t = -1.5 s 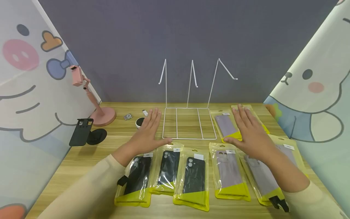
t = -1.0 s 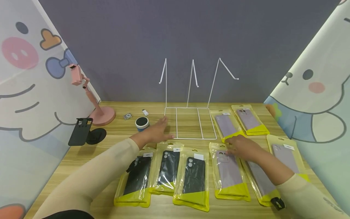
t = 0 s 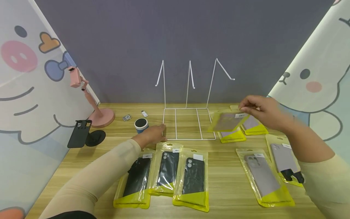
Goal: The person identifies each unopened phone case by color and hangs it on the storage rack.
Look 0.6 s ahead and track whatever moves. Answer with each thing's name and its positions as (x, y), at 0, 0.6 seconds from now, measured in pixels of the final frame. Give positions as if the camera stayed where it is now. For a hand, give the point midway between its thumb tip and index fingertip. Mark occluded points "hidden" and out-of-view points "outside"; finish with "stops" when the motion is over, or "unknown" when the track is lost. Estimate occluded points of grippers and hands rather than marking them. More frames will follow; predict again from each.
purple phone case in yellow pouch: (228, 122) (230, 100)
right hand: (244, 110) (241, 76)

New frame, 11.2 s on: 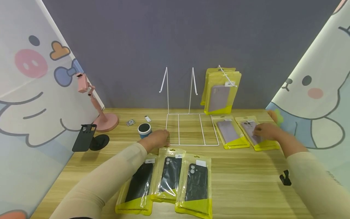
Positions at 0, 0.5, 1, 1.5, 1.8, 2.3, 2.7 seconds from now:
purple phone case in yellow pouch: (256, 133) (263, 149) (267, 156) (264, 136) (253, 119) (232, 108) (227, 100)
right hand: (257, 136) (261, 129) (270, 137) (273, 118) (270, 106) (247, 87) (236, 79)

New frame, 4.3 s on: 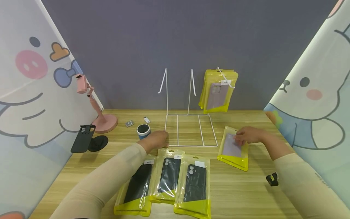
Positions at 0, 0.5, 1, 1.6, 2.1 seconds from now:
purple phone case in yellow pouch: (234, 148) (233, 150) (235, 147) (238, 117) (227, 108)
right hand: (238, 140) (245, 140) (250, 133) (247, 101) (237, 84)

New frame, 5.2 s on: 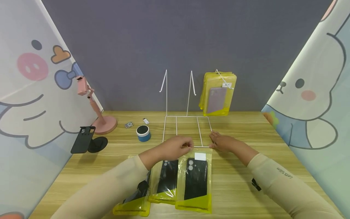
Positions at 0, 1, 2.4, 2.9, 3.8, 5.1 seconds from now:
black phone case in yellow pouch: (195, 181) (165, 108) (164, 92) (164, 92) (164, 92) hidden
black phone case in yellow pouch: (167, 177) (167, 177) (167, 177) (167, 177) (171, 159) (168, 97)
left hand: (192, 152) (154, 89) (144, 94) (167, 150) (165, 137) (160, 80)

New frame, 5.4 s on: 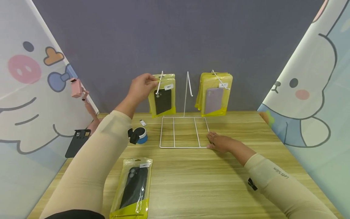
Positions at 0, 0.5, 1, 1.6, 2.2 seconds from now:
black phone case in yellow pouch: (133, 188) (133, 188) (133, 188) (141, 183) (159, 128)
left hand: (155, 80) (139, 107) (133, 161) (139, 156) (146, 112)

